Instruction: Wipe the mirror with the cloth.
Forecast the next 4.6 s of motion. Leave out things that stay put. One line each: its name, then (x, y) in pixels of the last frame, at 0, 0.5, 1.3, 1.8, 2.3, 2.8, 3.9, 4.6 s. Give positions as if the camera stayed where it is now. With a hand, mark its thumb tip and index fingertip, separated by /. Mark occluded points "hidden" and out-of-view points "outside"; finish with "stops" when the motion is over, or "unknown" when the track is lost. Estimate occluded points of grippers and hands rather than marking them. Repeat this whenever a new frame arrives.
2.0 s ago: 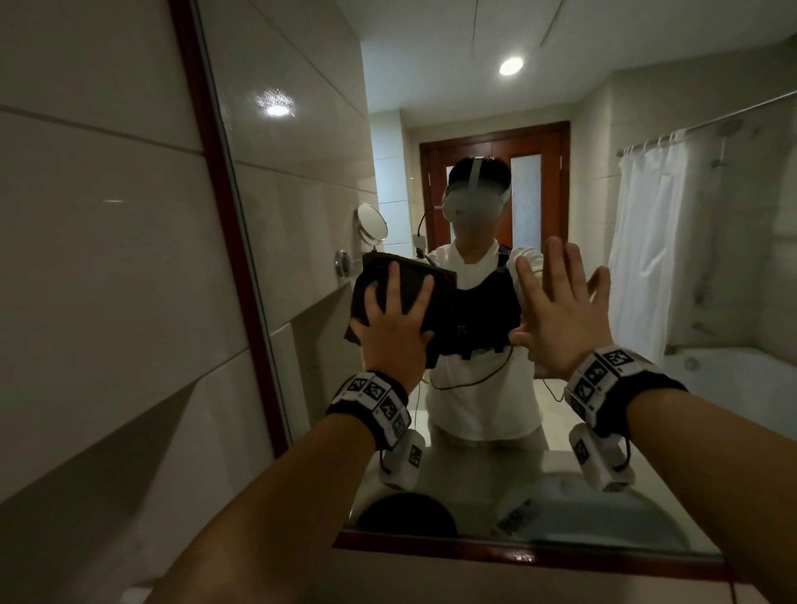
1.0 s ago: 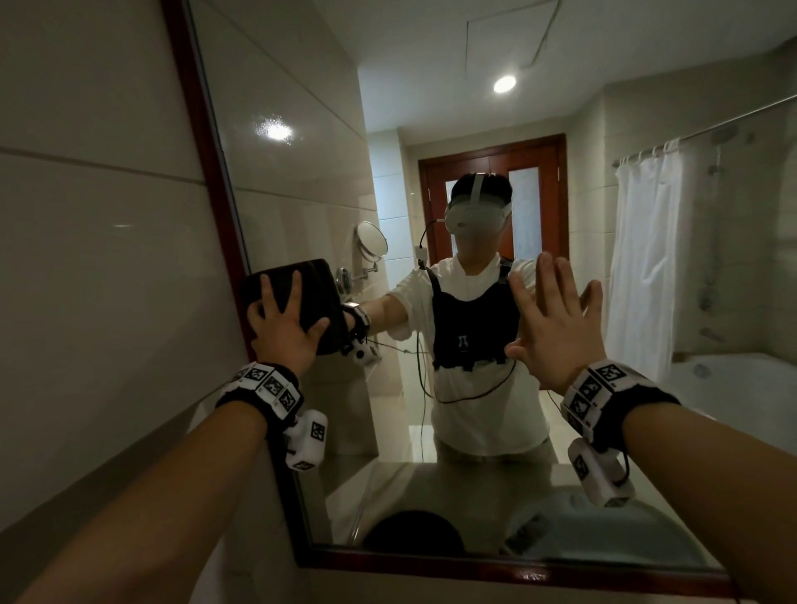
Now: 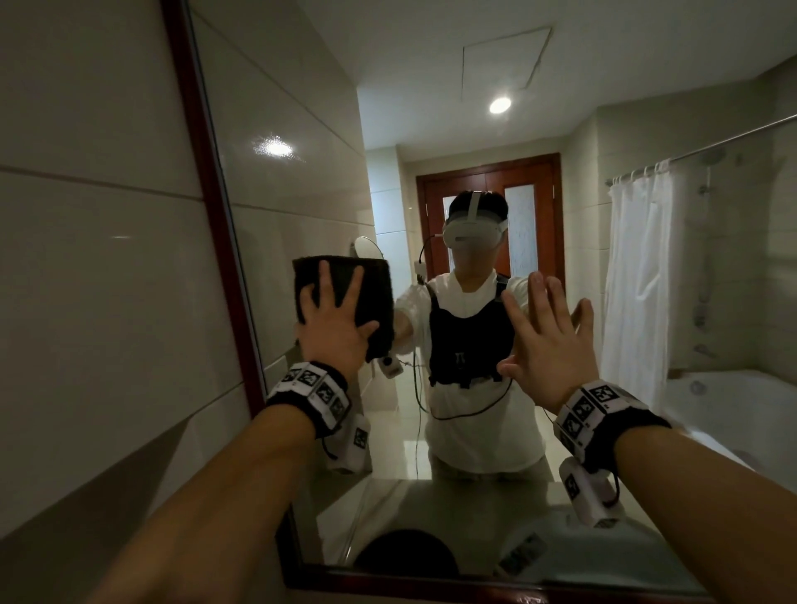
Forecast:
black cloth: (341, 304) (280, 296) (362, 267) (325, 236) (306, 274) (281, 259) (324, 237) (306, 162)
left hand: (375, 321)/(358, 269) (310, 308)/(288, 258) (395, 289)/(381, 232) (361, 250)/(338, 194) (336, 293)/(318, 237) (311, 272)/(286, 218) (354, 261)/(337, 200) (340, 184)/(320, 117)
right hand: (494, 365)/(510, 290) (452, 293)/(464, 219) (447, 289)/(460, 212) (445, 285)/(460, 208) (446, 287)/(459, 217) (432, 240)/(440, 161) (423, 241)/(439, 159) (392, 197)/(407, 118)

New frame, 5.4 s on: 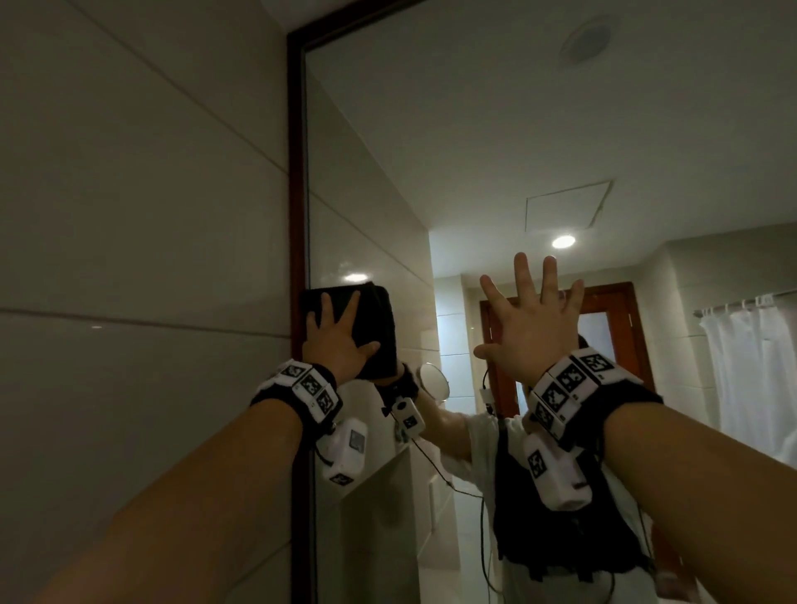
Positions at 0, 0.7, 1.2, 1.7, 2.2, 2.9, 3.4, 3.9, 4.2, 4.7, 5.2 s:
black cloth: (346, 330) (344, 290) (384, 286) (419, 361) (386, 302) (306, 308) (296, 315) (293, 363) (294, 349) (295, 308) (295, 351)
left hand: (377, 343)/(355, 292) (372, 305)/(357, 253) (408, 308)/(399, 250) (449, 391)/(445, 326) (411, 324)/(404, 267) (323, 321)/(320, 283) (318, 326)/(311, 303) (315, 373)/(312, 342) (315, 360)/(314, 325) (319, 317)/(313, 287) (318, 366)/(315, 332)
right hand: (469, 341)/(487, 270) (469, 341)/(489, 270) (469, 341)/(488, 270) (466, 343)/(487, 273) (471, 341)/(487, 272) (470, 341)/(487, 272) (471, 341)/(489, 272) (446, 357)/(452, 291) (418, 387)/(420, 317) stops

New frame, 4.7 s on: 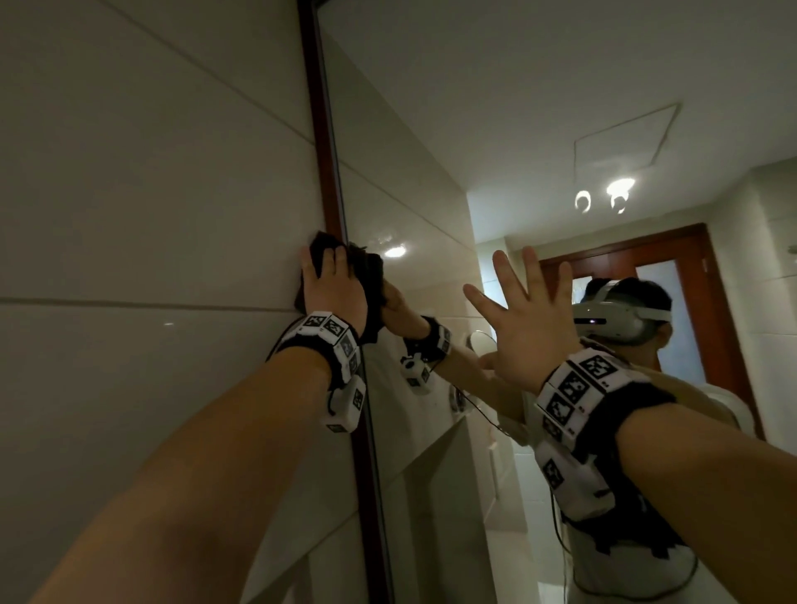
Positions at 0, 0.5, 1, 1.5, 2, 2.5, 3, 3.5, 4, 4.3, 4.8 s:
black cloth: (336, 283) (341, 327) (351, 410) (342, 344) (351, 421) (350, 401) (347, 382) (365, 520) (356, 452) (364, 545) (371, 589)
left hand: (361, 289)/(352, 260) (366, 340)/(359, 306) (375, 430)/(369, 390) (367, 361)/(359, 323) (376, 444)/(369, 399) (372, 423)/(364, 379) (374, 400)/(365, 361) (387, 551)/(381, 494) (380, 487)/(372, 434) (389, 578)/(385, 518) outside/(388, 553)
right hand: (469, 353)/(468, 278) (469, 353)/(469, 277) (479, 395)/(470, 331) (481, 410)/(466, 343) (479, 415)/(466, 343) (473, 470)/(470, 399) (482, 469)/(467, 398) (497, 520)/(462, 453) (492, 523)/(460, 455) (491, 524)/(458, 461) (501, 551)/(463, 494)

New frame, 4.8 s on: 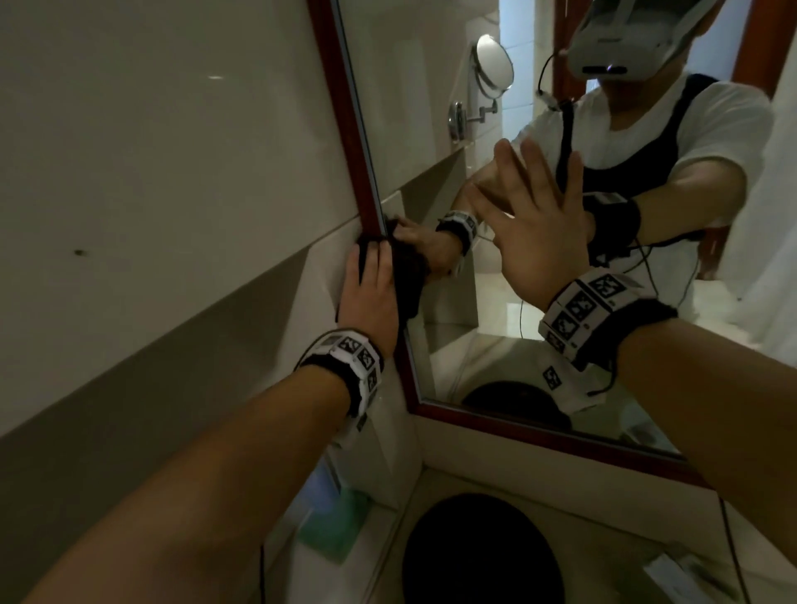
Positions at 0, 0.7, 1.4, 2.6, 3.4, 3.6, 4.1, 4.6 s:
black cloth: (379, 279) (398, 350) (413, 389) (477, 433) (472, 413) (476, 415) (559, 441) (556, 446)
left hand: (402, 304)/(392, 251) (415, 368)/(411, 330) (423, 412)/(420, 373) (461, 431)/(468, 412) (433, 414)/(436, 400) (432, 421)/(438, 415) (444, 408)/(439, 412) (437, 421)/(436, 425)
right hand: (507, 234)/(474, 182) (501, 376)/(466, 332) (506, 433)/(484, 394) (487, 455)/(492, 417) (476, 440)/(457, 405) (475, 429)/(462, 417) (554, 457)/(548, 438) (544, 446)/(546, 436)

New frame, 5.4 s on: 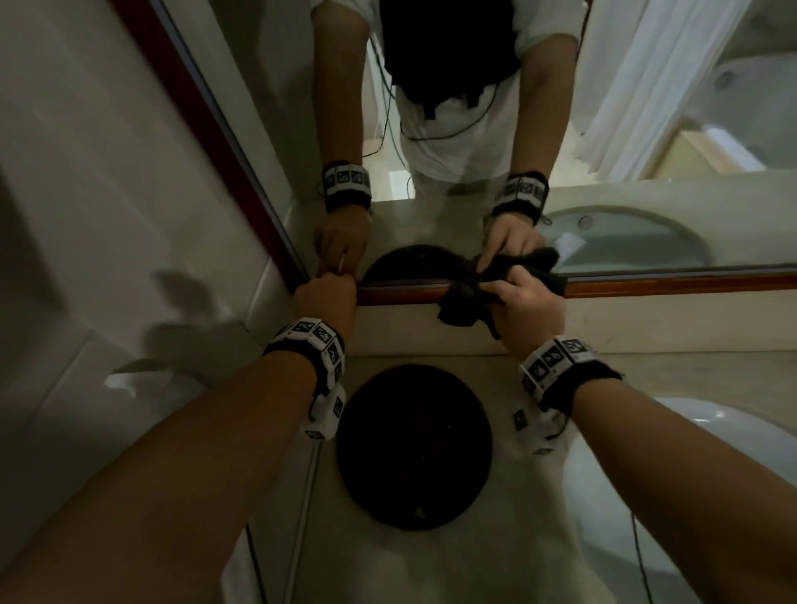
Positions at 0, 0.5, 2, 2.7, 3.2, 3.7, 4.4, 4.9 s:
black cloth: (498, 300) (558, 301) (684, 293) (679, 293) (566, 295) (642, 268) (715, 279) outside
left hand: (344, 290)/(340, 295) (340, 296)/(342, 305) (505, 292)/(486, 290) (503, 289)/(481, 287) (486, 319)/(481, 317) (497, 291)/(481, 292) (573, 298)/(566, 290) (614, 292)/(595, 285)
right hand: (489, 301)/(486, 294) (547, 300)/(548, 288) (679, 290)/(671, 281) (670, 289)/(678, 280) (561, 291)/(563, 291) (618, 282)/(626, 251) (715, 291)/(695, 272) outside

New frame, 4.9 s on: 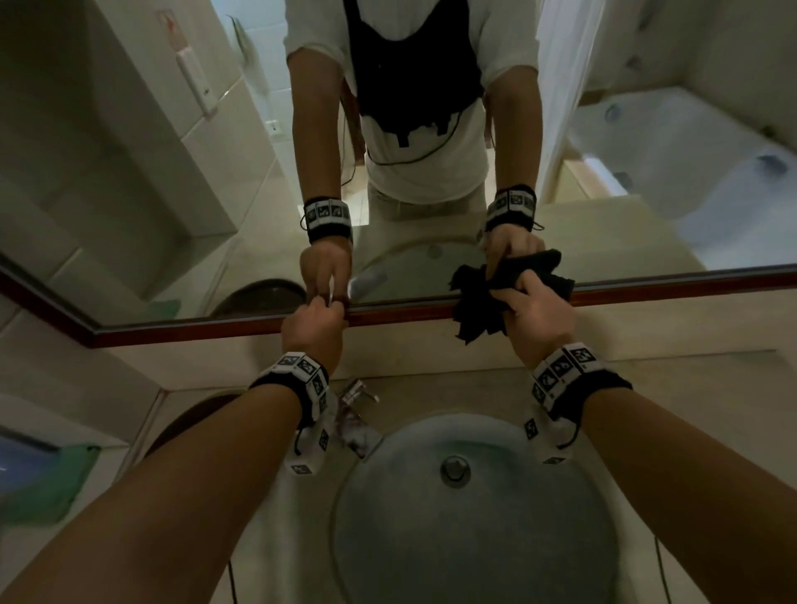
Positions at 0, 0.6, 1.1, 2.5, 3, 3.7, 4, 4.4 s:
black cloth: (506, 303) (424, 308) (493, 305) (641, 290) (612, 293) (679, 290) (668, 289) (561, 297)
left hand: (346, 322)/(333, 316) (338, 344)/(331, 337) (335, 315)/(334, 313) (473, 300)/(466, 295) (474, 302)/(468, 300) (461, 328)/(469, 325) (462, 340)/(473, 329) (471, 301)/(468, 303)
right hand: (500, 308)/(497, 297) (417, 320)/(413, 309) (488, 306)/(486, 298) (638, 302)/(629, 286) (602, 303)/(598, 293) (671, 290)/(666, 291) (664, 297)/(662, 281) (556, 309)/(550, 297)

